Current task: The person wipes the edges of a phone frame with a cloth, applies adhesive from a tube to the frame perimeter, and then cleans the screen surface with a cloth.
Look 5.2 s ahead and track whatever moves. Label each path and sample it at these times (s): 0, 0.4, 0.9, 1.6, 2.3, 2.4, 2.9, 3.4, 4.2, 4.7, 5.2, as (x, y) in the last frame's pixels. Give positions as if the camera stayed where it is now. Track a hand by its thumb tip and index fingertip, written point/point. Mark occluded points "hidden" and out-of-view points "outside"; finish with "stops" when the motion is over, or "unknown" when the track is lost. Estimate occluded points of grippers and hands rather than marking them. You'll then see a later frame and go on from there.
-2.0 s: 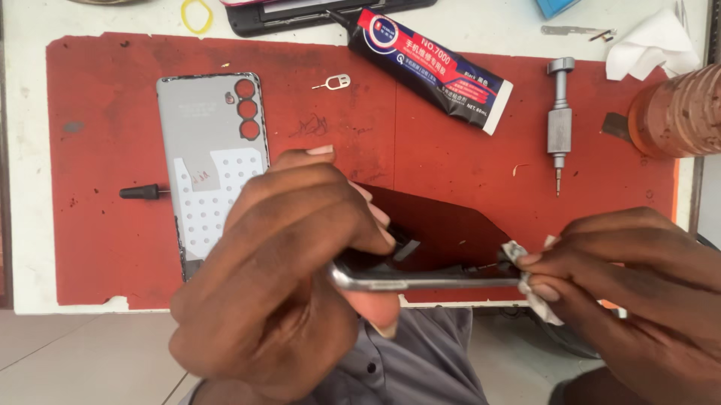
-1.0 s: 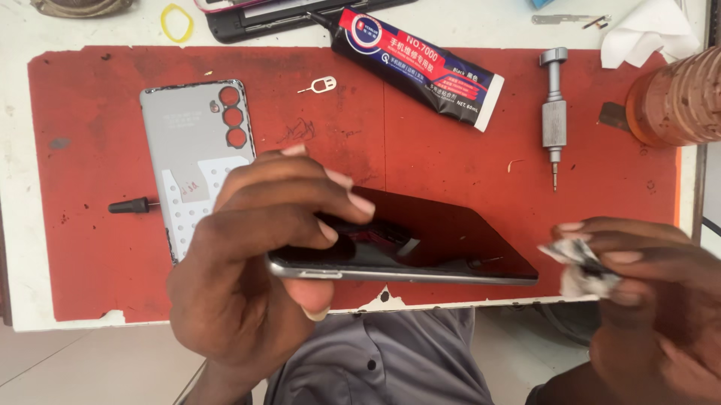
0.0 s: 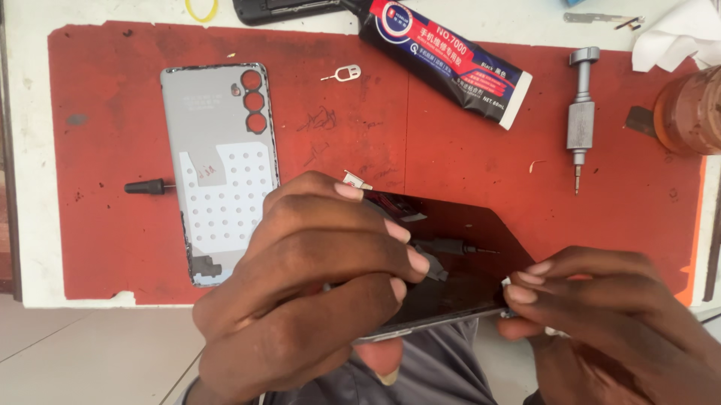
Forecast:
black smartphone with silver frame: (434, 264) (445, 280) (470, 292) (449, 267) (432, 250) (444, 251) (431, 245) (455, 241) (429, 259) (427, 251) (422, 253)
small stained white cloth: (513, 301) (495, 313) (465, 373) (527, 290) (657, 283) (623, 299) (546, 282) (630, 313) (641, 298) (453, 282) (520, 282)
left hand: (413, 366)/(392, 288) (443, 365)/(422, 352) (482, 369)/(441, 362) (430, 373)/(404, 327) (354, 329)/(358, 275) (384, 324)/(376, 270) (366, 318)/(359, 266) (426, 318)/(402, 246) (433, 320)/(410, 271) (430, 333)/(408, 296) (431, 326)/(416, 281)
right hand: (539, 307)/(529, 293) (504, 328)/(524, 321) (459, 370)/(473, 359) (536, 290)/(542, 297) (645, 290)/(661, 284) (605, 286)/(631, 286) (552, 285)/(562, 273) (523, 320)/(551, 301) (634, 281)/(633, 296) (520, 305)/(491, 287) (525, 284)/(532, 275)

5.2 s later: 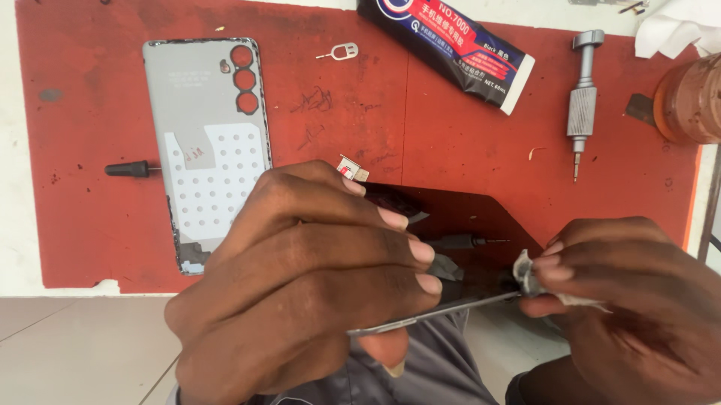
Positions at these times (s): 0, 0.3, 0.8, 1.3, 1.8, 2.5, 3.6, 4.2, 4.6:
black smartphone with silver frame: (443, 250) (451, 250) (451, 255) (447, 251) (443, 248) (440, 237) (454, 246) (587, 276) (628, 336)
small stained white cloth: (530, 277) (476, 289) (544, 275) (515, 282) (517, 279) (532, 280) (582, 288) outside outside
left hand: (452, 326)/(437, 279) (446, 351)/(436, 290) (451, 364)/(440, 292) (463, 317)/(440, 270) (431, 334)/(418, 269) (451, 323)/(429, 249) (428, 265)/(457, 232) (518, 300)/(569, 269) outside/(679, 325)
right hand: (534, 278)/(544, 270) (476, 326)/(490, 319) (539, 319)/(548, 297) (490, 299)/(521, 277) (480, 305)/(501, 272) (475, 275)/(522, 249) (538, 255)/(573, 261) (669, 354)/outside (686, 352)/outside

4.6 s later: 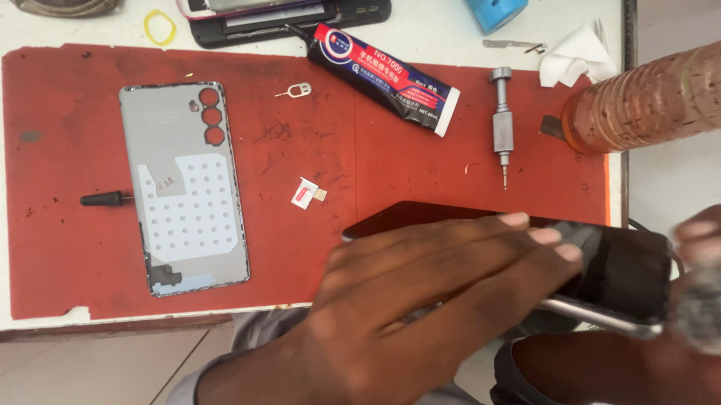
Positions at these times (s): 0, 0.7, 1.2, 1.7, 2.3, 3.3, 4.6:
black smartphone with silver frame: (518, 264) (528, 276) (508, 281) (493, 295) (492, 301) (463, 291) (446, 297)
small stained white cloth: (696, 309) (603, 339) (603, 355) (614, 334) (670, 317) (521, 300) (574, 372)
left hand: (519, 328)/(548, 249) (525, 306)/(562, 257) (531, 332)/(543, 287) (464, 324)/(503, 284) (439, 286)/(492, 278) (422, 319)/(460, 290) (448, 338)/(475, 303)
right hand: (620, 324)/(668, 293) (592, 344)/(647, 316) (598, 350)/(645, 325) (601, 350)/(645, 325) (635, 328)/(681, 303) (559, 344)/(587, 318) (576, 337)/(599, 314)

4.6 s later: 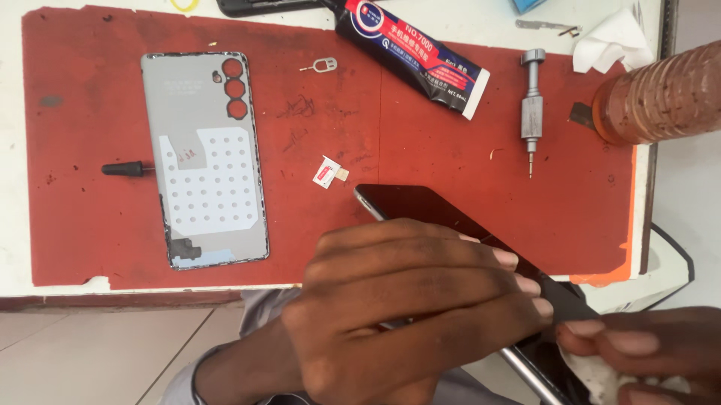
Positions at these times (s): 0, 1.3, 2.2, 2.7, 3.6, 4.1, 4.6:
black smartphone with silver frame: (484, 292) (509, 301) (566, 268) (499, 261) (485, 250) (482, 271) (462, 272)
small stained white cloth: (597, 373) (598, 362) (564, 311) (540, 274) (515, 259) (512, 285) (485, 306)
left hand: (486, 336)/(517, 301) (463, 315)/(540, 300) (508, 220)/(523, 176) (515, 210)/(523, 158) (508, 226)/(502, 196) (503, 217)/(540, 198) (458, 232)/(470, 204)
right hand: (601, 338)/(630, 316) (620, 331)/(646, 312) (591, 334)/(644, 310) (542, 274)/(586, 264) (537, 287)/(555, 270) (496, 301)/(523, 279) (486, 319)/(505, 299)

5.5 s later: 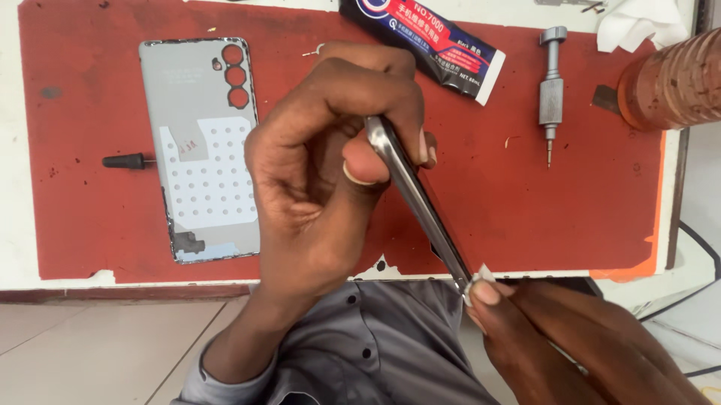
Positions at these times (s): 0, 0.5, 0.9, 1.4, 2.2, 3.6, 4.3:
black smartphone with silver frame: (419, 208) (442, 232) (400, 208) (414, 215) (395, 225) (397, 214) (403, 226)
small stained white cloth: (478, 285) (458, 240) (467, 287) (449, 260) (414, 240) (476, 297) (451, 269)
left hand: (370, 168)/(407, 149) (425, 191)/(435, 172) (341, 152)/(383, 144) (355, 157)/(394, 143) (334, 175)/(382, 162) (315, 151)/(360, 143) (336, 191)/(377, 174)
right hand: (492, 327)/(480, 286) (464, 278)/(468, 239) (489, 330)/(477, 287) (454, 296)/(452, 246) (446, 277)/(431, 232) (477, 320)/(476, 288) (468, 307)/(459, 275)

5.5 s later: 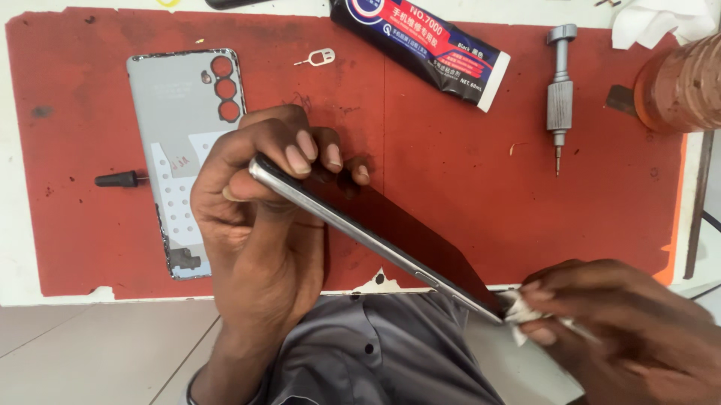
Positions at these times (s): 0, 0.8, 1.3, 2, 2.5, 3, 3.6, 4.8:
black smartphone with silver frame: (383, 236) (378, 228) (366, 240) (391, 196) (391, 201) (377, 206) (361, 216) (300, 180)
small stained white cloth: (523, 316) (490, 309) (479, 316) (467, 302) (558, 334) (481, 333) (487, 326) (467, 324)
left hand: (275, 178)/(303, 183) (264, 172)/(311, 169) (268, 119)/(274, 37) (403, 98)/(325, 38) (406, 109)/(326, 53) (380, 98)/(293, 29) (383, 99)/(281, 27) (369, 114)/(308, 23)
right hand: (530, 322)/(538, 299) (491, 320)/(495, 302) (453, 328)/(487, 322) (464, 323)/(472, 318) (525, 342)/(554, 345) (456, 362)/(487, 356) (464, 348)/(490, 344) (485, 348)/(499, 327)

